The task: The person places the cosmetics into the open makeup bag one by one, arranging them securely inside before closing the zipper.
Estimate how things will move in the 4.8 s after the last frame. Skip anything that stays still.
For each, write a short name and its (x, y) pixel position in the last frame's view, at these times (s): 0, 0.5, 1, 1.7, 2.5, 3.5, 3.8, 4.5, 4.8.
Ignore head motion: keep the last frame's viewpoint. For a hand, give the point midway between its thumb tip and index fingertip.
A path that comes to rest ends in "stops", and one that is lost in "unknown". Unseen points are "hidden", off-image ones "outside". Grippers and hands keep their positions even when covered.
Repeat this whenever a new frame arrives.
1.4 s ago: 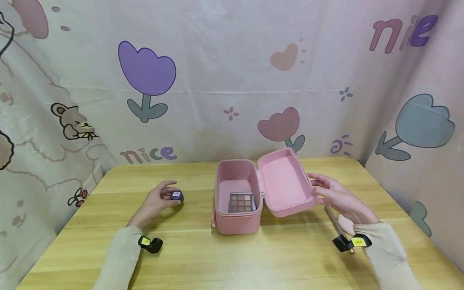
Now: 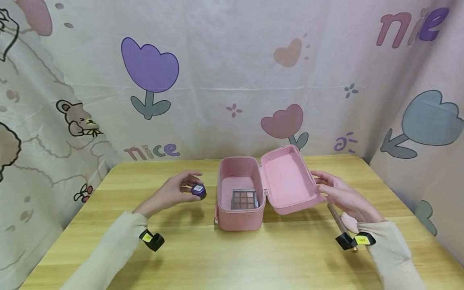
small purple bottle with white label: (199, 191) (204, 191) (206, 187) (218, 187) (232, 191) (249, 201) stops
left hand: (195, 188) (200, 187) (203, 184) (216, 184) (232, 191) (249, 197) (248, 192) (243, 193) (241, 193)

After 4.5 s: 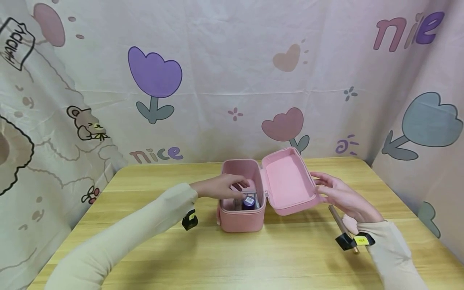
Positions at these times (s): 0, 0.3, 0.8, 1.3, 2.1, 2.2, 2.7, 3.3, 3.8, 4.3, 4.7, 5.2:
left hand: (244, 194) (242, 194) (224, 190) (210, 186) (216, 193) (217, 193) (210, 193) stops
right hand: (309, 182) (309, 182) (309, 182) (310, 182) (309, 182) (309, 182) (305, 184) (314, 180) (335, 191) (332, 209) (332, 211) (333, 218)

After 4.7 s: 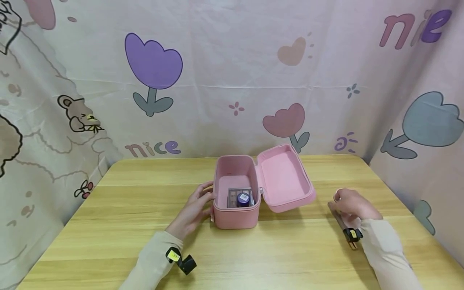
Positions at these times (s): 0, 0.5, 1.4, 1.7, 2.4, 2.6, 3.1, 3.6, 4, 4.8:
slim brown concealer tube: (342, 225) (342, 225) (340, 215) (339, 212) (335, 205) (333, 199) (332, 188) (334, 177) (335, 173) (338, 168)
right hand: (332, 209) (334, 216) (329, 206) (330, 203) (326, 193) (327, 186) (330, 175) (336, 167) (337, 165) (340, 162)

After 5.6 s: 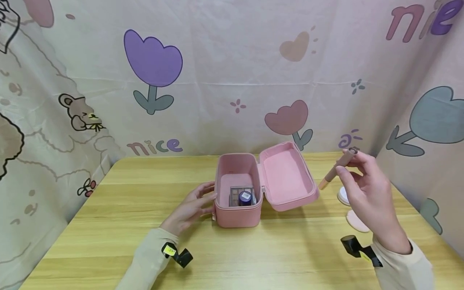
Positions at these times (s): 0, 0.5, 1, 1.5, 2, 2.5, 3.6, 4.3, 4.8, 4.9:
slim brown concealer tube: (337, 168) (331, 168) (309, 166) (292, 164) (267, 167) (259, 170) (230, 178) (222, 183) (222, 188) (222, 188)
right hand: (340, 166) (331, 165) (308, 163) (291, 161) (263, 163) (253, 163) (221, 169) (215, 171) (213, 181) (214, 182)

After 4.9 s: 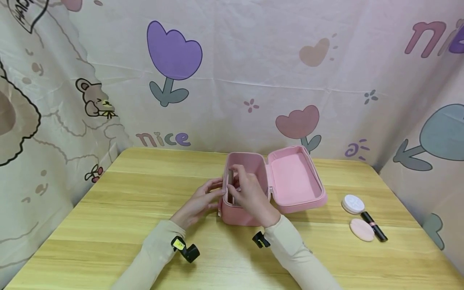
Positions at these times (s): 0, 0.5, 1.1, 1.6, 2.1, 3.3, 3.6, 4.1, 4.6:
right hand: (224, 178) (223, 184) (225, 182) (225, 183) (222, 182) (254, 179) (287, 164) (352, 155) (390, 165)

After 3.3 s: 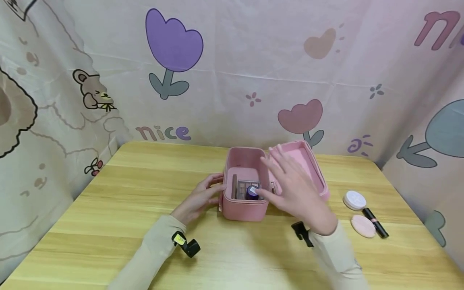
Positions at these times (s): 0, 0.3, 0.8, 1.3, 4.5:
right hand: (255, 176) (290, 161) (356, 152) (395, 162) unknown

